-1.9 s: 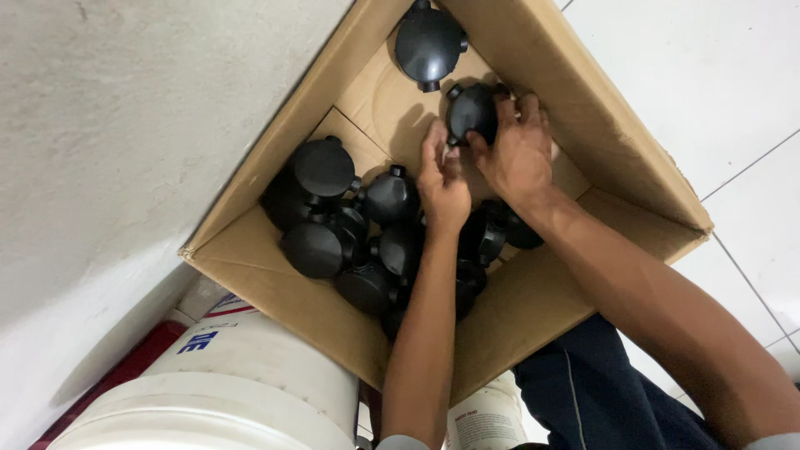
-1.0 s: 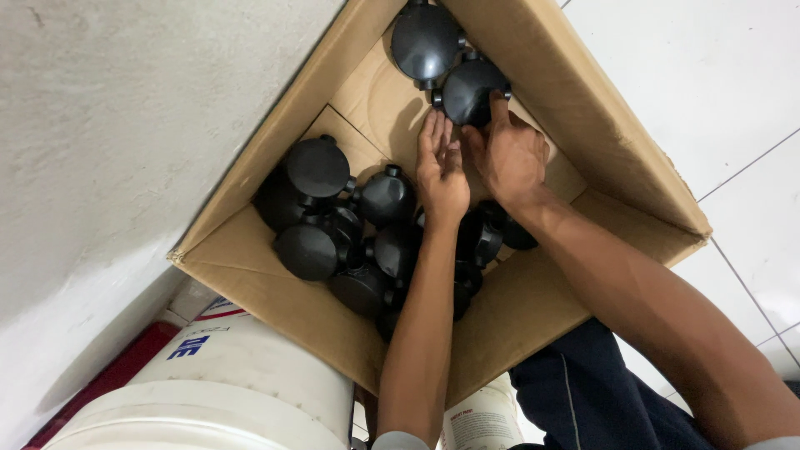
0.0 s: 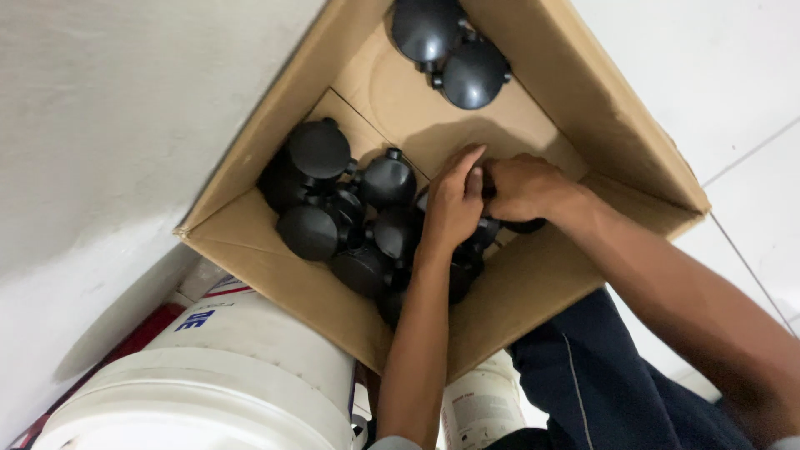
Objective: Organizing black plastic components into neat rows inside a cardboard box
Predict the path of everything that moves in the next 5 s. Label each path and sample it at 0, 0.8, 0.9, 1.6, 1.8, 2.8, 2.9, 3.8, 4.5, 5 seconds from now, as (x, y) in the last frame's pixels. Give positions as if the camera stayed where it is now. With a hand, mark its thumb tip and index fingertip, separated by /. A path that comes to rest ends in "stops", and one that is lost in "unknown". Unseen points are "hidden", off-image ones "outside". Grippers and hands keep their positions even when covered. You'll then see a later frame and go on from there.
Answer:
black round plastic junction box: (485, 206) (507, 142) (509, 139) (521, 136) (517, 138) (512, 138) (518, 142) (511, 123) (514, 131) (515, 121)
left hand: (477, 165)/(484, 140) (483, 163)/(473, 136) (485, 163)/(476, 128) (481, 174)/(470, 145) (481, 174)/(468, 144) (488, 169)/(479, 147) (490, 167)/(483, 145) (493, 172)/(485, 151) (490, 170)/(481, 143) (480, 161)/(470, 133)
right hand: (487, 199)/(492, 192) (529, 150)/(546, 121) (525, 146)/(546, 122) (514, 142)/(551, 166) (526, 158)/(564, 155) (525, 134)/(551, 138) (522, 134)/(558, 149) (516, 152)/(552, 144) (536, 143)/(546, 142) (541, 134)/(538, 146)

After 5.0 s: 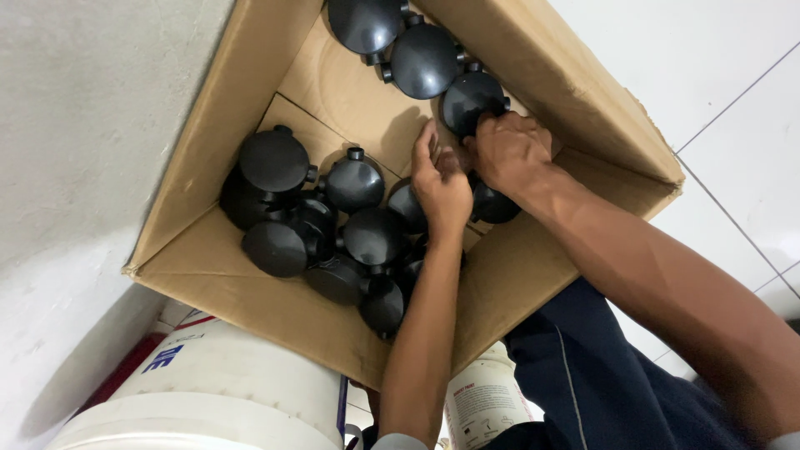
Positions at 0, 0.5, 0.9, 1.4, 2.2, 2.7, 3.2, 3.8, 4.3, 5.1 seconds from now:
black round plastic junction box: (495, 198) (495, 198) (494, 195) (491, 194) (502, 183) (504, 175) (509, 165) (509, 143) (511, 152) (516, 143)
left hand: (444, 149)/(430, 121) (449, 155)/(434, 124) (440, 169)/(430, 138) (456, 109)/(398, 81) (480, 196)/(448, 169) (494, 186)/(477, 163) (483, 197)/(475, 172) (485, 187)/(479, 162) (478, 188)/(468, 158) (494, 197)/(485, 161)
right hand: (502, 114)/(501, 128) (530, 137)/(547, 126) (499, 197)/(505, 177) (493, 190)/(499, 172) (516, 180)/(529, 178) (530, 176)/(534, 170) (543, 167)/(533, 175) (526, 159)/(538, 168) (529, 160)/(535, 173) (530, 154)/(519, 112)

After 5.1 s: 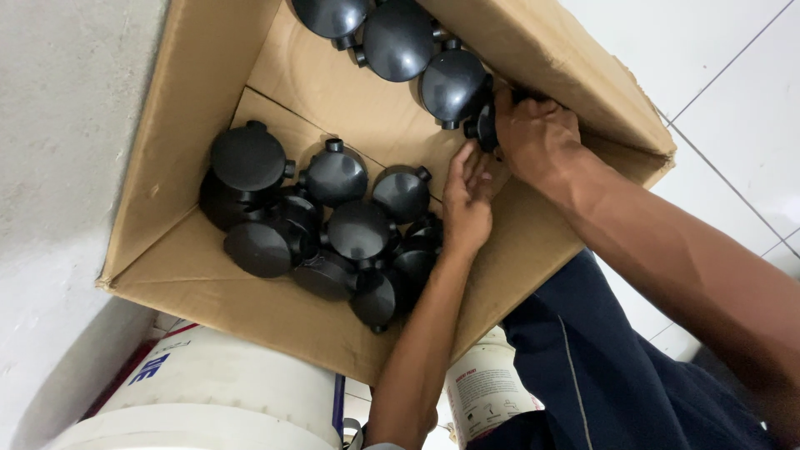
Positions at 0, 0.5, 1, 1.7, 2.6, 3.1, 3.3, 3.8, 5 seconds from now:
black round plastic junction box: (401, 193) (401, 193) (402, 190) (398, 169) (300, 74) (286, 55) (289, 62) stops
black round plastic junction box: (335, 175) (335, 175) (335, 175) (335, 175) (335, 175) (335, 175) (335, 175) (325, 173) (359, 123)
left hand: (484, 181)/(472, 144) (475, 188)/(468, 149) (386, 209)/(373, 188) (398, 199)/(361, 162) (320, 112)/(268, 56) (312, 113)/(275, 53) (286, 133)/(243, 94) (292, 187)/(269, 164) (343, 156)/(322, 129)
right hand: (519, 133)/(505, 89) (531, 132)/(535, 125) (412, 204)/(410, 165) (399, 162)/(395, 135) (339, 108)/(323, 102) (340, 108)/(318, 97) (353, 135)/(340, 116) (348, 174)/(347, 153) (357, 163)/(385, 168)

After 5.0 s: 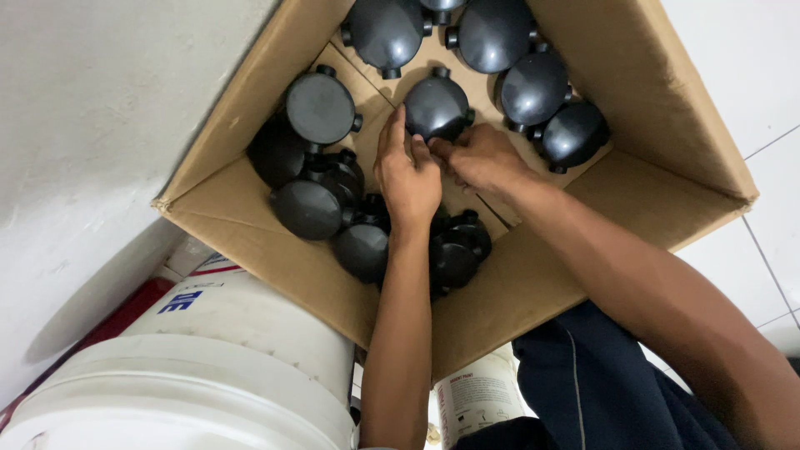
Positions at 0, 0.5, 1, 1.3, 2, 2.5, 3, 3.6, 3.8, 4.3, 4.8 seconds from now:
black round plastic junction box: (436, 108) (431, 92) (431, 89) (434, 91) (432, 91) (430, 93) (438, 108) (446, 96) (442, 91) (435, 85) (437, 86)
left hand: (414, 137)/(400, 105) (416, 143)/(404, 116) (416, 143)/(405, 117) (412, 142)/(407, 117) (387, 161)/(389, 141) (408, 157)/(404, 126) (407, 152)/(401, 121) (419, 152)/(408, 122) (424, 147)/(412, 115) (418, 139)/(398, 108) (381, 148)/(368, 118)
right hand: (426, 147)/(447, 159) (435, 132)/(444, 137) (434, 130)/(443, 135) (436, 134)/(448, 137) (409, 245)/(408, 183) (451, 150)/(439, 97) (443, 149)/(445, 82) (424, 129)/(470, 94) (437, 114)/(469, 87) (445, 117)/(462, 85) (417, 231)/(417, 184)

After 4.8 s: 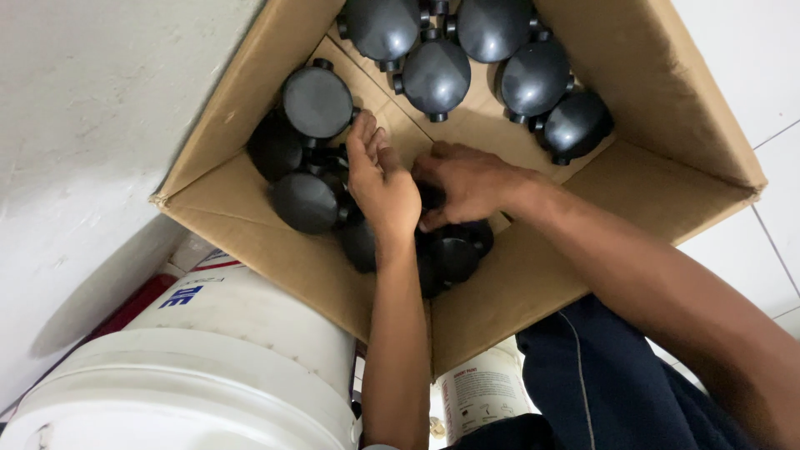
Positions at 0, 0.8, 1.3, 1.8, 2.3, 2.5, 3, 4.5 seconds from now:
black round plastic junction box: (428, 200) (478, 150) (471, 163) (472, 165) (475, 137) (476, 137) (476, 134) (483, 151)
left hand: (379, 140)/(365, 110) (463, 151)/(456, 138) (455, 148)/(448, 135) (453, 171)/(438, 155) (459, 166)/(445, 158) (456, 159)/(442, 152) (457, 157)/(444, 147) (465, 178)/(451, 171)
right hand: (416, 224)/(416, 177) (498, 176)/(501, 118) (500, 185)/(490, 134) (493, 162)/(514, 152) (499, 163)/(503, 169) (506, 165)/(504, 177) (509, 169)/(508, 180) (540, 135)/(535, 141)

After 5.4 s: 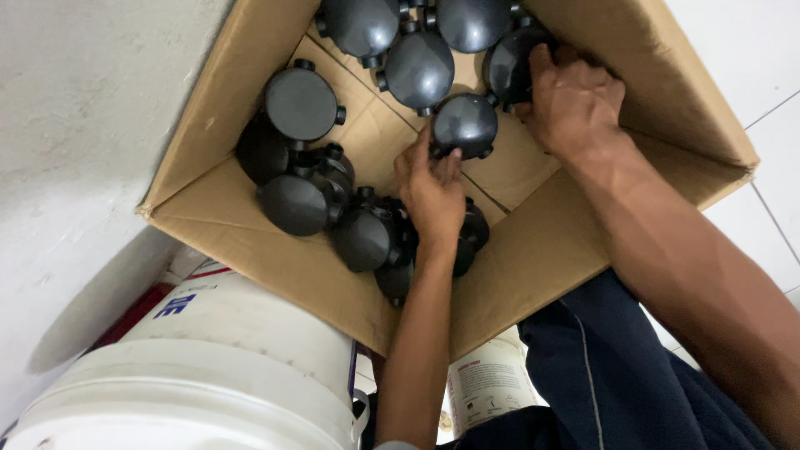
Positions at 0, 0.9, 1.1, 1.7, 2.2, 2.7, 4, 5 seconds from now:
black round plastic junction box: (469, 225) (469, 225) (469, 225) (469, 225) (469, 225) (458, 235) (508, 180) (510, 173)
left hand: (455, 154)/(429, 123) (453, 158)/(427, 137) (449, 156)/(431, 135) (420, 148)/(396, 114) (417, 152)/(396, 105) (411, 169)/(400, 141) (490, 233)/(473, 193) (494, 201)/(480, 197)
right hand: (519, 112)/(540, 54) (512, 110)/(542, 52) (497, 153)/(502, 99) (543, 116)/(542, 69) (540, 109)/(542, 69) (431, 248)/(457, 232) (530, 175)/(527, 152) (556, 178)/(532, 147)

